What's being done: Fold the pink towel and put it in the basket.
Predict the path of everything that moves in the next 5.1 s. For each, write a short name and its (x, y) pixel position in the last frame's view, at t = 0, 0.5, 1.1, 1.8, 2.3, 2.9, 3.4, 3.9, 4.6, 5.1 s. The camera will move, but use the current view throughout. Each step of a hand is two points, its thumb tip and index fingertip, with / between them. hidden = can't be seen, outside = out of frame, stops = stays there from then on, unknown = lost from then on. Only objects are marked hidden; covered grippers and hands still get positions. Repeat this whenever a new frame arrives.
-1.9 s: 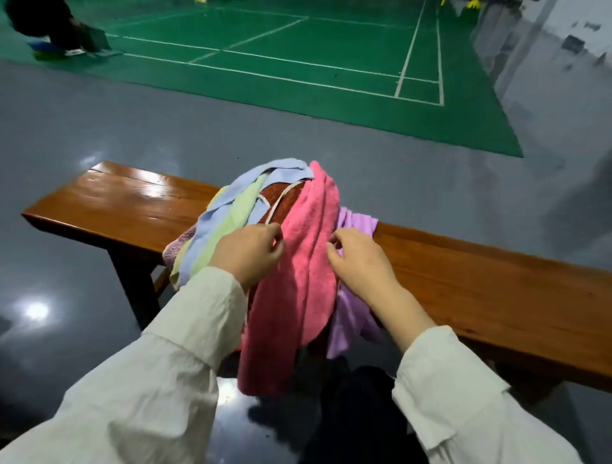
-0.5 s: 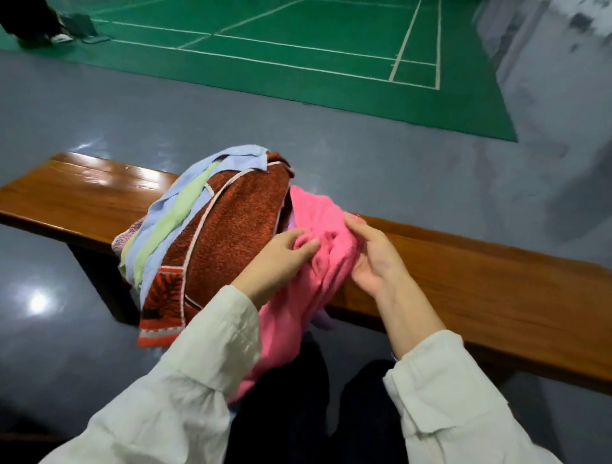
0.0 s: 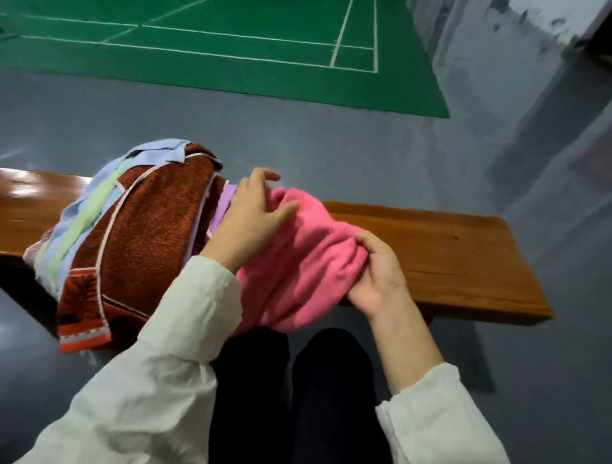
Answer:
pink towel: (301, 260) (304, 287) (278, 285) (247, 311) (251, 305) (262, 308) (261, 312) (230, 313) (227, 317) (222, 324)
left hand: (297, 202)/(283, 182) (303, 279)/(300, 282) (304, 310)/(289, 299) (246, 297)/(250, 293) (242, 306)/(237, 303) (259, 322)/(255, 297) (242, 322)/(228, 329) (213, 292)/(205, 299) (162, 303)/(167, 311) (197, 311)/(193, 308)
right hand: (342, 234)/(334, 226) (316, 274)/(315, 263) (286, 295)/(299, 279) (240, 300)/(240, 288) (237, 327)/(247, 306) (287, 288)/(283, 300) (294, 293)/(289, 298) (208, 290)/(208, 295) (278, 271)/(279, 275) (223, 289)/(222, 292)

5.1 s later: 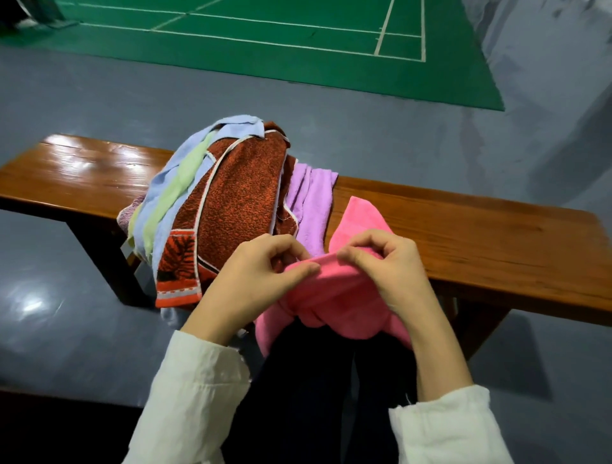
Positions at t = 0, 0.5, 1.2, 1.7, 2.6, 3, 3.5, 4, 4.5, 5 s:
pink towel: (339, 285) (342, 281) (358, 282) (357, 284) (359, 274) (332, 281) (339, 290) (341, 297) (329, 294) (352, 295)
left hand: (321, 269)/(311, 268) (271, 259)/(260, 264) (350, 256)/(351, 259) (334, 255)/(340, 227) (371, 277)/(371, 259) (289, 249)/(290, 251) (322, 262)/(314, 264) (336, 264)/(337, 267) (293, 236)/(292, 232) (344, 268)/(363, 248)
right hand: (334, 253)/(341, 254) (410, 236)/(411, 245) (352, 257)/(359, 256) (359, 261)/(361, 262) (349, 264)/(349, 265) (364, 272)/(371, 273) (366, 279)/(372, 278) (358, 277)/(364, 278) (365, 267)/(370, 262) (361, 261)/(358, 246)

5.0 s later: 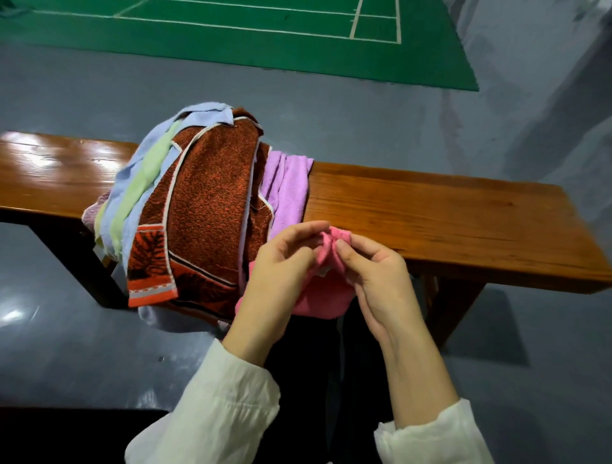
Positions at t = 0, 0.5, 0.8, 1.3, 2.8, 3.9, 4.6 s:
pink towel: (323, 279) (327, 283) (331, 285) (318, 285) (342, 229) (412, 134) (386, 238)
left hand: (315, 253)/(332, 232) (333, 239)/(331, 239) (337, 239)/(328, 246) (269, 264)/(224, 268) (236, 145)/(236, 150) outside (280, 213)/(286, 220)
right hand: (331, 245)/(326, 230) (335, 244)/(322, 239) (338, 243)/(324, 237) (415, 252)/(399, 250) (510, 170)/(495, 176) outside (523, 247)/(508, 248)

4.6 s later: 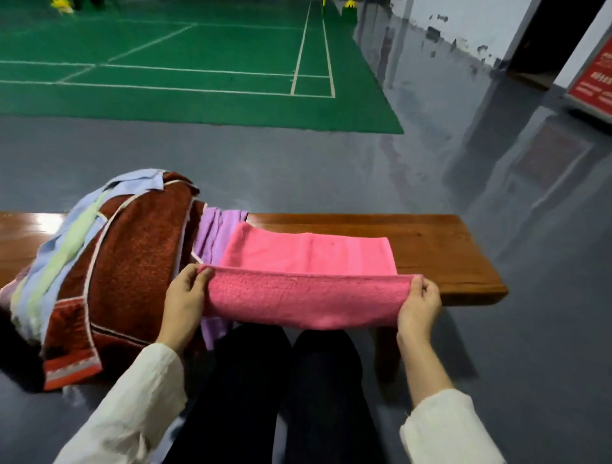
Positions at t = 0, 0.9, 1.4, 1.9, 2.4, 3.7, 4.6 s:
pink towel: (308, 282) (307, 269) (308, 266) (303, 264) (303, 305) (279, 288) (275, 226)
left hand: (208, 271)/(215, 277) (236, 229)/(240, 231) (254, 221)/(249, 234) (256, 246)/(254, 243) (266, 288)/(269, 280) (227, 280)/(211, 280) (221, 115)/(226, 117)
right hand: (420, 276)/(412, 277) (251, 238)/(251, 241) (264, 237)/(262, 233) (260, 255)/(260, 251) (268, 291)/(262, 272) (333, 244)/(327, 241) (360, 102)/(348, 106)

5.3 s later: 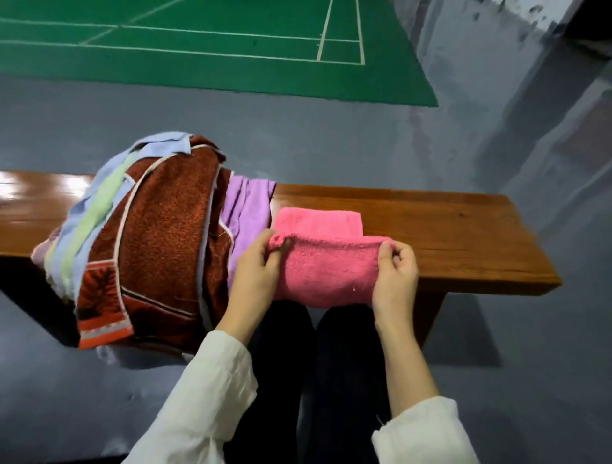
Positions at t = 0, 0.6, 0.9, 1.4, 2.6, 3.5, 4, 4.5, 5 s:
pink towel: (327, 260) (321, 246) (318, 255) (316, 255) (365, 261) outside outside outside outside
left hand: (288, 242)/(288, 249) (295, 201)/(293, 199) (291, 210)/(283, 214) (293, 230)/(266, 231) (340, 222)/(343, 226) outside outside outside outside
right hand: (386, 239)/(378, 241) (366, 196)/(362, 201) (357, 206)/(354, 212) (341, 236)/(370, 236) (409, 240)/(409, 242) outside outside outside outside

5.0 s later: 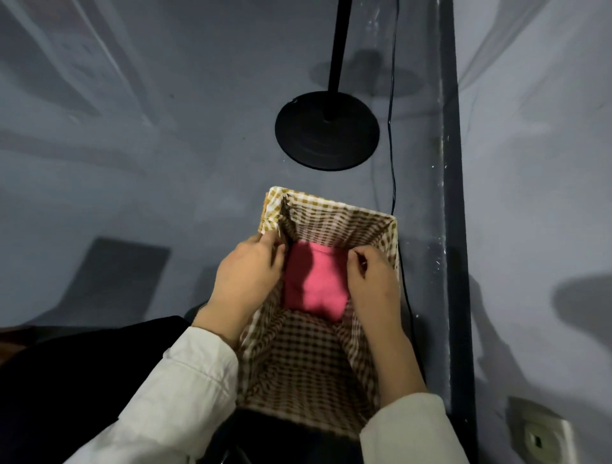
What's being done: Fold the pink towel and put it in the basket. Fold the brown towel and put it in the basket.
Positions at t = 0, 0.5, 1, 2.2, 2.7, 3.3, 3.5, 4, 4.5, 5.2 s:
left hand: (282, 238)/(277, 237) (41, 307)/(39, 307) unknown
right hand: (353, 251)/(350, 250) (141, 274)/(149, 276) outside unknown

